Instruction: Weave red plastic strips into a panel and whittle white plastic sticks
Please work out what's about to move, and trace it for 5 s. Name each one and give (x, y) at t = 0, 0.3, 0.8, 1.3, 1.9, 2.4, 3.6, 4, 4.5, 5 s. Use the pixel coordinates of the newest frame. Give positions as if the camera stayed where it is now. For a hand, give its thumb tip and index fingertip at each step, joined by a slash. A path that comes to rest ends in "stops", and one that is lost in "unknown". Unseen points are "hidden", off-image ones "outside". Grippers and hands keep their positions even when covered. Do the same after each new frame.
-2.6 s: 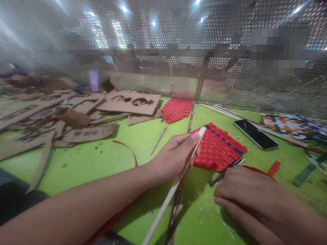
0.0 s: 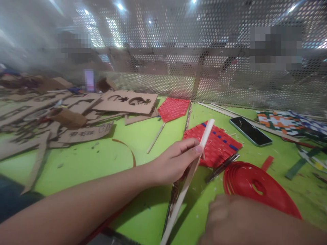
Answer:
white flat stick: (189, 180) (189, 180) (191, 183) (192, 178) (195, 176) (193, 176) (196, 177) (197, 179) (195, 176) (192, 171)
slim metal craft knife: (223, 167) (223, 167) (222, 169) (239, 144) (227, 153) (219, 157) (220, 159) (224, 150) (219, 157) (241, 144)
left hand: (207, 148)/(197, 160) (207, 147)/(199, 160) (212, 156)/(206, 165) (209, 149)/(212, 170) (210, 151)/(220, 180) (209, 154)/(215, 182) (211, 159)/(205, 184) (214, 157)/(223, 179) (213, 158)/(209, 177) (210, 154)/(205, 174)
right hand: (207, 215)/(205, 228) (221, 172)/(214, 172) (219, 172)/(217, 176) (238, 152)/(236, 147) (223, 161)/(219, 162) (219, 166)/(216, 172) (222, 168)/(220, 178) (224, 161)/(218, 168) (218, 171)/(210, 173) (241, 151)/(227, 146)

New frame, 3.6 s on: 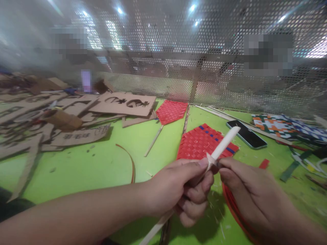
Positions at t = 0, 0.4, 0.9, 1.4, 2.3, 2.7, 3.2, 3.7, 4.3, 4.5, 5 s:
white flat stick: (194, 181) (195, 183) (193, 180) (190, 175) (195, 178) (197, 180) (201, 183) (198, 180) (194, 182) (202, 180) (200, 182)
slim metal craft knife: (218, 164) (221, 154) (216, 162) (237, 149) (224, 159) (217, 164) (270, 133) hidden hidden hidden (218, 169)
left hand: (208, 163)/(203, 188) (212, 161)/(220, 183) (211, 161)/(207, 181) (208, 158)/(203, 178) (210, 162)/(204, 185) (210, 163)/(204, 186) (215, 169)/(207, 196) (211, 164)/(208, 187) (213, 168)/(203, 194) (216, 172)/(204, 201) (212, 172)/(203, 187)
right hand: (220, 172)/(218, 182) (222, 165)/(215, 171) (215, 174)/(207, 176) (238, 155)/(224, 149) unknown

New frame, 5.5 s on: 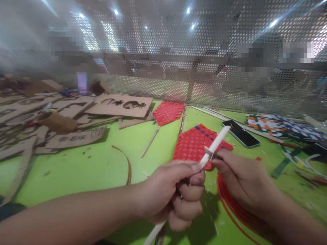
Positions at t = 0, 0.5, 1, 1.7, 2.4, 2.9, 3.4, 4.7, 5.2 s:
white flat stick: (190, 180) (192, 178) (198, 180) (194, 178) (189, 179) (192, 178) (190, 179) (189, 184) (187, 187)
slim metal craft knife: (214, 155) (219, 158) (215, 159) (211, 159) (225, 146) (233, 138) (237, 143) (236, 151) (229, 152)
left hand: (202, 170)/(193, 181) (204, 168)/(196, 185) (208, 173)/(198, 198) (204, 165)/(196, 190) (201, 166)/(195, 188) (204, 165)/(201, 186) (202, 166)/(207, 180) (212, 173)/(201, 180) (213, 177)/(207, 180)
right hand: (213, 164)/(218, 176) (221, 165)/(223, 178) (254, 134)/(249, 147) (211, 167)/(218, 178) (224, 143)/(227, 153) (231, 143)/(229, 153) (234, 140)/(227, 153) (232, 142)/(224, 151) (214, 153)/(215, 168)

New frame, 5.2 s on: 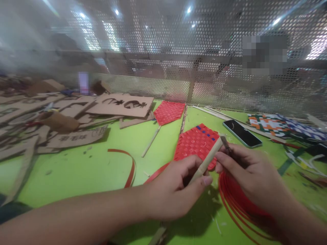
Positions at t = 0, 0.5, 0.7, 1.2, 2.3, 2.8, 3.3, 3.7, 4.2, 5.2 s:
white flat stick: (188, 188) (196, 181) (195, 180) (191, 181) (186, 173) (187, 175) (187, 176) (185, 178) (190, 174) (188, 176)
slim metal craft knife: (231, 152) (231, 145) (225, 153) (215, 155) (212, 157) (217, 157) (218, 157) (217, 156) (224, 149) (220, 155)
left hand: (215, 178)/(208, 181) (208, 171)/(208, 185) (208, 169)/(211, 179) (206, 166)/(207, 180) (202, 158)/(207, 176) (202, 158)/(200, 175) (201, 161)/(198, 180) (200, 159)/(199, 176) (202, 159)/(213, 170) (203, 162)/(201, 178)
right hand: (216, 154)/(216, 169) (222, 149)/(216, 162) (216, 157)/(212, 168) (215, 158)/(215, 173) (213, 164)/(203, 159) (213, 160)/(206, 155) (212, 160)/(202, 157) (214, 158)/(206, 153) (220, 151)/(213, 144) (216, 157)/(207, 150)

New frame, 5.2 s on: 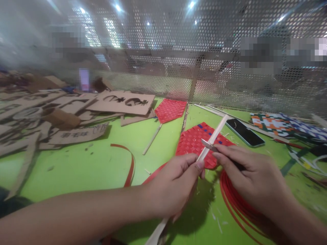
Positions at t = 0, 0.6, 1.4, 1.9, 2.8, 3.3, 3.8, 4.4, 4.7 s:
white flat stick: (190, 174) (189, 174) (185, 169) (170, 167) (171, 164) (166, 167) (165, 171) (162, 167) (170, 153)
slim metal craft knife: (223, 154) (222, 153) (230, 144) (240, 130) (240, 146) (237, 140) (232, 142) (227, 147) (227, 147)
left hand: (205, 160)/(203, 176) (203, 158)/(203, 173) (206, 158)/(205, 170) (195, 148)/(197, 157) (185, 157)/(188, 157) (183, 153)/(187, 151) (181, 173)/(182, 160) (175, 164)/(178, 165) (178, 154)/(186, 148)
right hand: (218, 155)/(209, 149) (217, 154)/(209, 148) (225, 147)/(219, 140) (236, 133)/(236, 119) (228, 136)/(223, 129) (230, 141)/(227, 132) (228, 146)/(221, 136) (227, 148)/(218, 142) unknown

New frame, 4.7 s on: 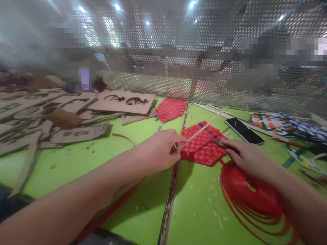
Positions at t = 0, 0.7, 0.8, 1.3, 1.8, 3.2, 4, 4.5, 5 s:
white flat stick: (171, 151) (167, 151) (168, 151) (166, 153) (162, 159) (165, 211) (205, 187) (205, 172) (197, 167)
slim metal craft knife: (227, 146) (227, 147) (226, 147) (225, 147) (224, 146) (222, 145) (227, 135) (218, 145) (214, 149)
long curved red plastic strip: (117, 205) (117, 205) (129, 158) (136, 153) (125, 178) outside (137, 174) stops
left hand: (178, 152)/(187, 147) (174, 154)/(183, 149) (174, 153)/(181, 149) (173, 152)/(179, 153) (169, 154)/(177, 152) (167, 232)/(178, 212) (214, 193)/(223, 199) (218, 189)/(215, 197) (203, 153)/(217, 182)

